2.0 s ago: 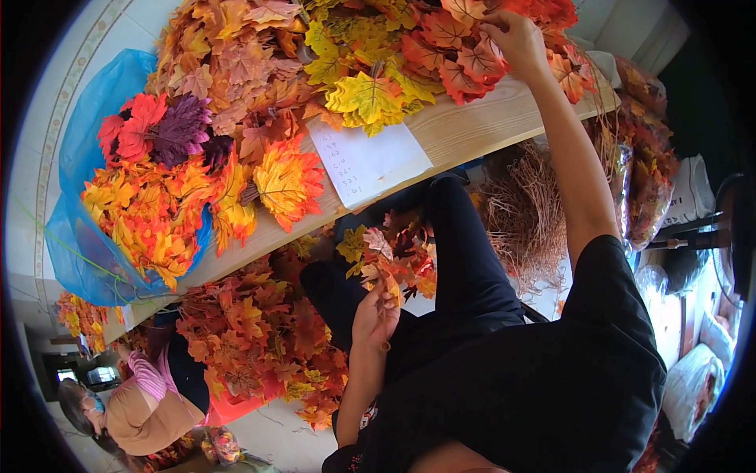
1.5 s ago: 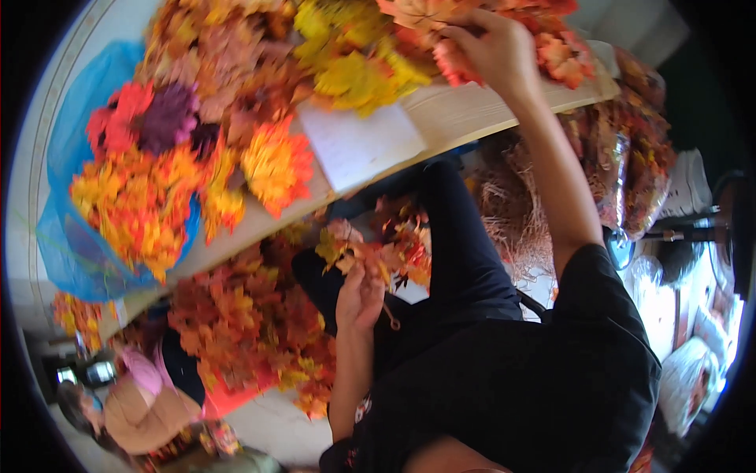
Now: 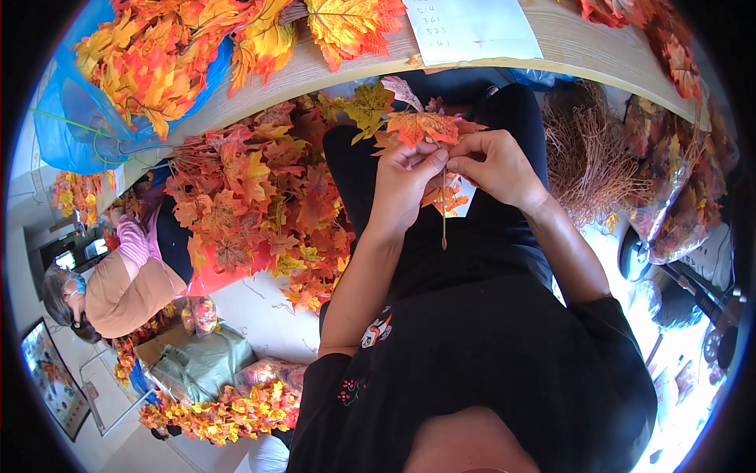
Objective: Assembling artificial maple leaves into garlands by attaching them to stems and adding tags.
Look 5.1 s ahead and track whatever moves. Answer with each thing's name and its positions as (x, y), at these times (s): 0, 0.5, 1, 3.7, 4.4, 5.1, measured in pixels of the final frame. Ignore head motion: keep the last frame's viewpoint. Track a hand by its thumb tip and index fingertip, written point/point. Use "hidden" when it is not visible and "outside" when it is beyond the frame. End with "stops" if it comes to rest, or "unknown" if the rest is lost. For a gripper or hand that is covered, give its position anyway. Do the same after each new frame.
leafy maple garland: (399, 128) (420, 139) (444, 116) (220, 407) (239, 241) (246, 210)
red-orange maple leaf sprig: (425, 127) (443, 129) (452, 105) hidden hidden hidden
left hand: (443, 151)/(445, 151) (435, 142)/(435, 133) (399, 142)/(430, 138) outside (286, 351)/(285, 329) (252, 258)/(246, 246)
right hand: (452, 167)/(451, 163) (443, 172)/(425, 158) (474, 87)/(451, 75) (59, 191)/(83, 167) (165, 222)/(167, 213) (177, 171)/(186, 165)

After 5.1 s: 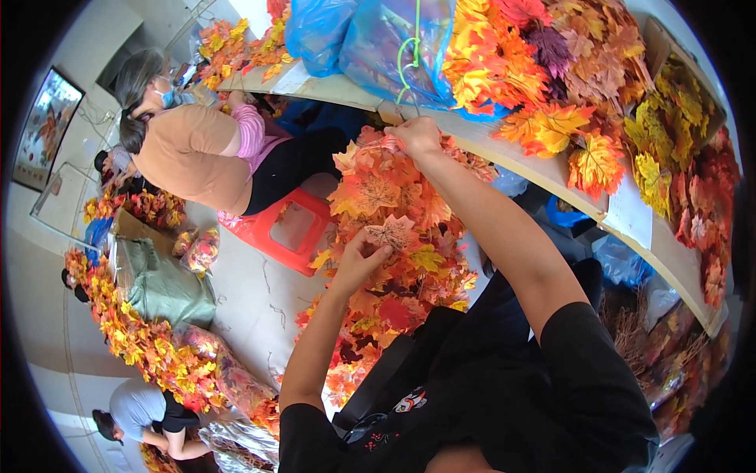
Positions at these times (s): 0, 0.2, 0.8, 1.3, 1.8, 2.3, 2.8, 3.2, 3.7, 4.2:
leafy maple garland: (384, 213) (380, 199) (390, 196) stops
brown branched garland stem: hidden hidden (703, 337) (719, 320) (693, 338) (647, 279) (622, 291) (612, 298) (589, 301) (560, 300)
left hand: (390, 249)/(386, 236) (377, 253)/(373, 243) (352, 228)/(339, 222) (360, 212)/(343, 202) (633, 265)/(633, 234) (668, 239)/(667, 235) (642, 258)/(637, 240) (624, 239)/(626, 245) (566, 184)/(571, 198) (570, 190)/(567, 197)
right hand: (386, 131)/(393, 136) (408, 153)/(411, 148) (695, 351)/(694, 359) (715, 330)/(715, 327) (673, 358)/(677, 352) (650, 346)/(653, 308) (647, 279)/(651, 265) (646, 282)/(648, 279) (695, 318)/(690, 322) (687, 320)/(679, 312)

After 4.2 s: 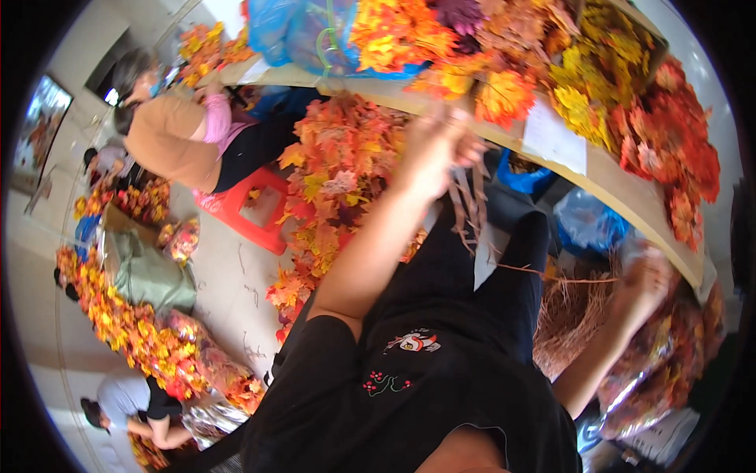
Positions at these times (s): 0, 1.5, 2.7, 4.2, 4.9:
brown branched garland stem: (475, 219) (447, 236) (490, 175) (545, 156) (541, 145)
orange maple leaf sprig: hidden hidden hidden (659, 111) (542, 164)
left hand: (461, 107)/(466, 118) (187, 139)/(190, 140) (375, 19)/(399, 16) (550, 117)/(547, 123) (550, 126)/(547, 129)
right hand: (651, 257)/(640, 250) (616, 258)/(613, 270) (513, 232)/(516, 230) (672, 133)/(672, 134) (554, 149)/(555, 144)

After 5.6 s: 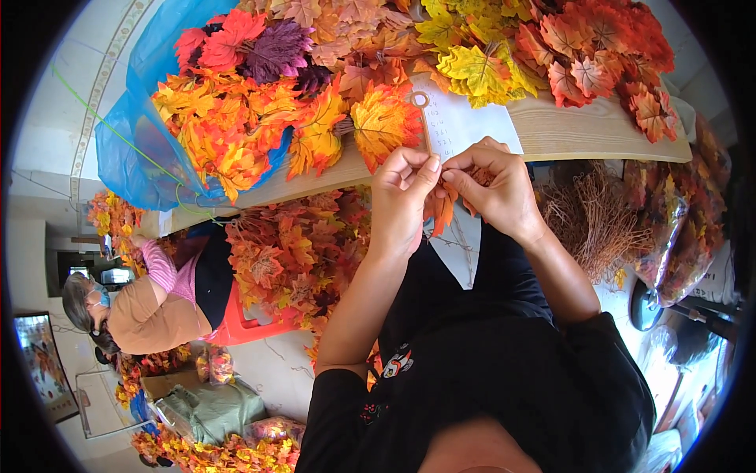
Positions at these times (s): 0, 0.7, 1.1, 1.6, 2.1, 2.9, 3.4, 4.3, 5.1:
brown branched garland stem: (431, 177) (423, 193) (382, 223) (369, 219) (356, 215) (354, 221) (347, 234) (421, 235) (442, 273)
orange maple leaf sprig: (443, 203) (434, 207) (378, 196) (357, 181) (338, 163) (332, 190) (349, 194) (430, 204) (416, 235)
yellow-green maple leaf sprig: hidden hidden (444, 27) (441, 22) (418, 15) (387, 241) (385, 259) (436, 267) (449, 241)
left hand: (435, 158)/(432, 164) (423, 195)/(425, 196) (366, 198)/(379, 194) (343, 201)/(353, 194) (323, 195)/(330, 185) (331, 206)/(345, 195) (333, 225)/(346, 218) (413, 250)/(418, 246) (430, 248)/(439, 249)
right hand: (452, 176)/(451, 169) (439, 177)/(439, 169) (493, 48)/(493, 44) (460, 11)/(464, 9) outside (370, 215)/(365, 208) (364, 234)/(361, 228) (428, 233)/(425, 229) (378, 165)/(375, 146)

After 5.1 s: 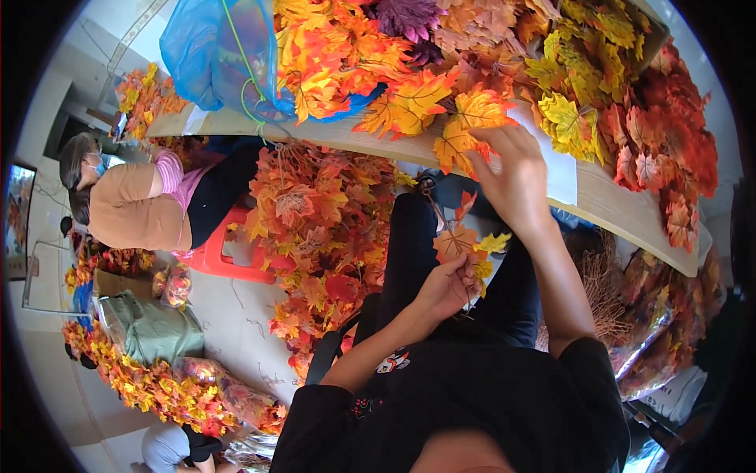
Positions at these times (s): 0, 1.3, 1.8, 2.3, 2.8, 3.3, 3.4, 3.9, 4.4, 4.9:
brown branched garland stem: (465, 281) (466, 263) (468, 260) (469, 254) (484, 252) (478, 261) (479, 261) (478, 261) (480, 260) (487, 262)
orange maple leaf sprig: (456, 236) (457, 223) (457, 219) (449, 207) (468, 202) (467, 203) (467, 204) (471, 202) (480, 213) (487, 196)
yellow-green maple leaf sprig: (486, 254) (487, 239) (488, 234) (482, 221) (497, 217) (457, 223) (457, 224) (453, 223) (455, 231) (484, 225)
tan-orange maple leaf sprig: hidden hidden (476, 42) (534, 68) (509, 270) (500, 272) (501, 273) (500, 274) (493, 280) (515, 258)
left hand: (463, 254)/(473, 258) (466, 240)/(476, 242) (468, 233)/(473, 235) (465, 221)/(472, 223) (488, 221)/(492, 224) (487, 230)/(489, 233) (489, 232)/(490, 234) (490, 236)/(490, 238) (483, 248)/(486, 251) (490, 258)/(494, 258)
right hand: (473, 156)/(480, 138) (461, 89)/(457, 79) (485, 52)/(490, 50) (542, 52)/(542, 45) (512, 245)/(511, 240) (504, 248)/(505, 237) (504, 248)/(504, 239) (500, 248)/(501, 240) (489, 256)/(494, 249) (513, 227)/(515, 222)

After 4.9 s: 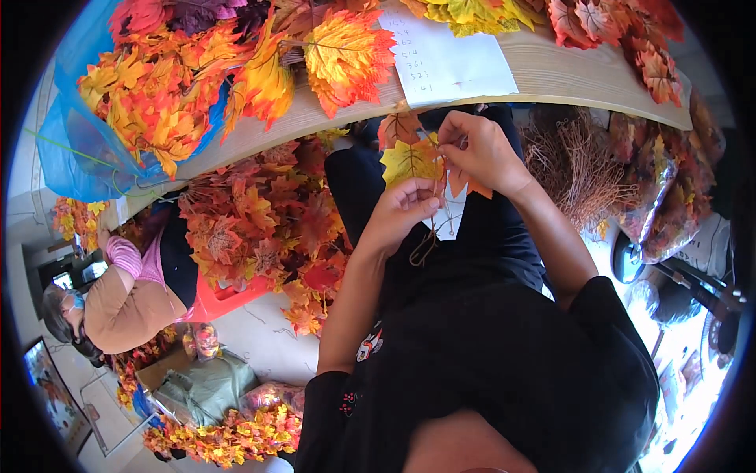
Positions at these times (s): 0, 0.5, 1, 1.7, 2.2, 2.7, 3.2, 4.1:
brown branched garland stem: (435, 201) (433, 216) (426, 209) (421, 203) (420, 192) (415, 184) (420, 185) (414, 182)
orange maple leaf sprig: (400, 128) (407, 161) (393, 132) (390, 132) (357, 131) (361, 133) (366, 136) (386, 134)
yellow-green maple leaf sprig: (411, 162) (436, 187) (414, 157) (405, 157) (400, 142) (398, 143) (403, 149) (412, 137)
tan-orange maple leaf sprig: (465, 182) (430, 168) (444, 141) (431, 141) (423, 120) (432, 123) stops
coral-orange maple leaf sprig: hidden outside outside outside (438, 204) (420, 212) (424, 217) (411, 189)
left hand: (436, 195)/(442, 191) (438, 205)/(443, 211) (426, 184)/(430, 180) (413, 182)/(418, 176) (413, 168)/(421, 164) (411, 173)/(422, 170) (416, 177)/(426, 173) (421, 189)/(427, 190)
right hand: (447, 148)/(448, 140) (440, 156)/(438, 149) outside outside (459, 187)/(455, 181) (433, 186)/(430, 175) (433, 187)/(435, 178) (411, 170)/(414, 162)

